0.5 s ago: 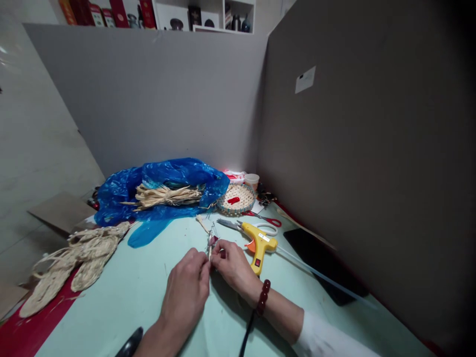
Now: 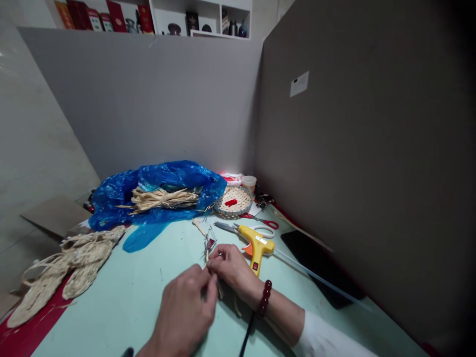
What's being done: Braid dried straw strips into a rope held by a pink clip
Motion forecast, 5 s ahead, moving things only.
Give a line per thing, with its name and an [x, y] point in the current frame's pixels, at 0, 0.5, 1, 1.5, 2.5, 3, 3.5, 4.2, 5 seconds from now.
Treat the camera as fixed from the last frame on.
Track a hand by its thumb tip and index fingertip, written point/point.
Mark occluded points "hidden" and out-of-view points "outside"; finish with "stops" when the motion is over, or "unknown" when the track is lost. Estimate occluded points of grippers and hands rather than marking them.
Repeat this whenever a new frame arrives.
left hand: [207, 274]/[214, 283] [215, 263]/[206, 272] [212, 258]/[205, 268] [210, 259]/[202, 272] [205, 268]/[204, 285] [204, 260]/[203, 283] [208, 261]/[208, 263] [209, 263]/[204, 271] [213, 265]/[203, 274]

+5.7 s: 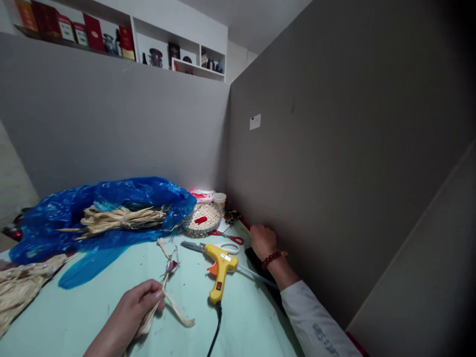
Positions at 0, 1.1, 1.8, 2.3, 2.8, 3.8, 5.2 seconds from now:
braided straw rope: [164, 287] [164, 294] [163, 298] [160, 294] [160, 296] [160, 292] [167, 292]
long dried straw strip: hidden [176, 317] [173, 325] [167, 305] [174, 336] [197, 237] [184, 285]
thin dried straw strip: hidden [176, 317] [172, 325] [169, 302] [288, 198] [244, 241] [244, 241]
left hand: [170, 286]/[162, 304] [173, 291]/[164, 304] [168, 296]/[163, 303] [165, 302]/[163, 306] [169, 297]/[162, 308] [169, 287]/[168, 295] [165, 316]/[175, 322]

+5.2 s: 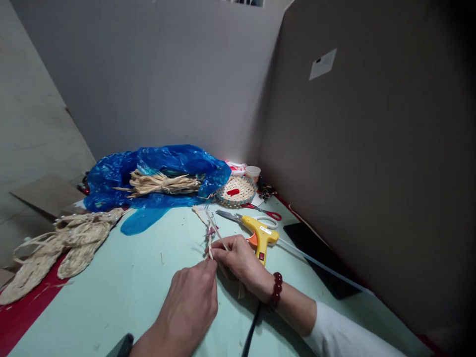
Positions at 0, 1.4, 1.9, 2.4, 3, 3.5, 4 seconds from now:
long dried straw strip: [225, 249] [219, 244] [215, 255] [201, 294] [219, 241] [226, 250] [227, 240]
left hand: [211, 273]/[219, 278] [214, 252]/[213, 259] [212, 258]/[208, 263] [211, 255]/[208, 262] [215, 257]/[212, 259] [209, 255]/[211, 267] [217, 272]/[221, 283]
right hand: [211, 254]/[208, 262] [216, 254]/[215, 263] [219, 262]/[219, 268] [214, 287]/[206, 285] [208, 255]/[211, 270] [215, 258]/[212, 269] [211, 256]/[210, 260]

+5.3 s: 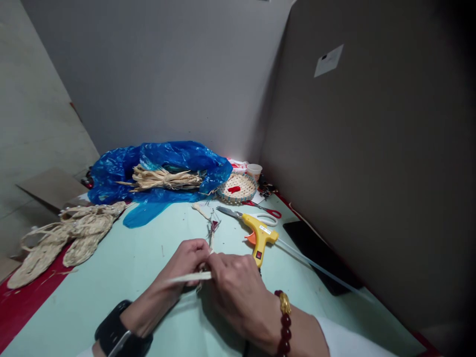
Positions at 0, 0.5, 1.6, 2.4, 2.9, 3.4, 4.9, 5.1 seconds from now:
long dried straw strip: [205, 276] [231, 235] [236, 231] [230, 244] [223, 253] stops
left hand: [217, 252]/[207, 260] [214, 247]/[206, 256] [215, 246]/[212, 253] [215, 246]/[214, 252] stops
right hand: [216, 279]/[211, 275] [215, 249]/[222, 250] [223, 242]/[233, 253] [234, 251]/[227, 250] [235, 263]/[229, 272] [220, 247]/[226, 277] [229, 259]/[232, 266] [229, 258]/[231, 265]

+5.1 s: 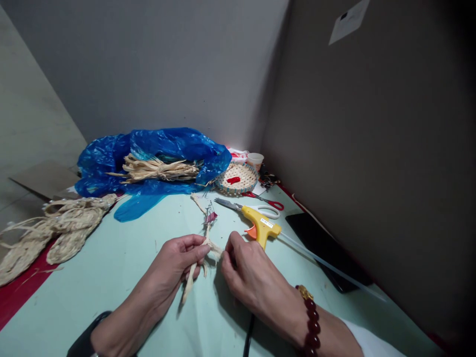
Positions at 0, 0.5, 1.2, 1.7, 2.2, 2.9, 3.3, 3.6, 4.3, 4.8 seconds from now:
long dried straw strip: [219, 251] [216, 257] [218, 254] [271, 280] [245, 305] [246, 305] [251, 309] [249, 310] [248, 307] [245, 305]
left hand: [216, 245]/[214, 247] [215, 246]/[212, 250] [215, 248]/[208, 253] [215, 253]/[204, 260] [213, 248]/[207, 255] [214, 253]/[207, 262] [207, 250]/[203, 267] [204, 250]/[197, 263] [208, 249]/[196, 257] [203, 256]/[212, 264]
right hand: [227, 255]/[229, 262] [223, 259]/[225, 266] [216, 253]/[217, 262] [213, 271]/[207, 269] [220, 242]/[219, 249] [216, 252]/[211, 260] stops

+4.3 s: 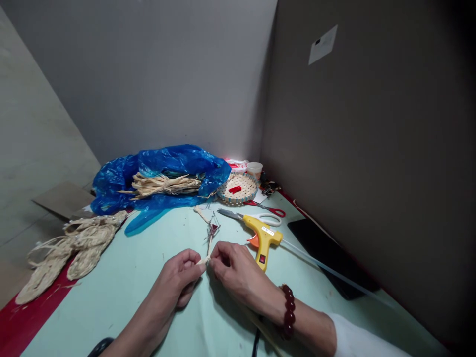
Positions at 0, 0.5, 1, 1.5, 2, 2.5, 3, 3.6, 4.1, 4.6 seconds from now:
long dried straw strip: [251, 316] [248, 314] [249, 316] [258, 324] [218, 261] [231, 287] [250, 326] [228, 325] [232, 320] [236, 322]
left hand: [211, 260]/[200, 268] [207, 267]/[215, 274] [204, 255]/[207, 270] [217, 259]/[211, 260] [216, 259]/[211, 267] [215, 260]/[212, 266] [214, 259]/[212, 265] [214, 259]/[209, 259] [208, 259]/[207, 260] [215, 279]/[217, 292]
right hand: [217, 262]/[213, 270] [219, 264]/[215, 273] [214, 263]/[215, 269] [218, 261]/[217, 272] [227, 265]/[223, 266] [220, 276]/[216, 277] [215, 266]/[216, 283] [206, 258]/[209, 273] [212, 263]/[214, 271] [214, 261]/[211, 270]

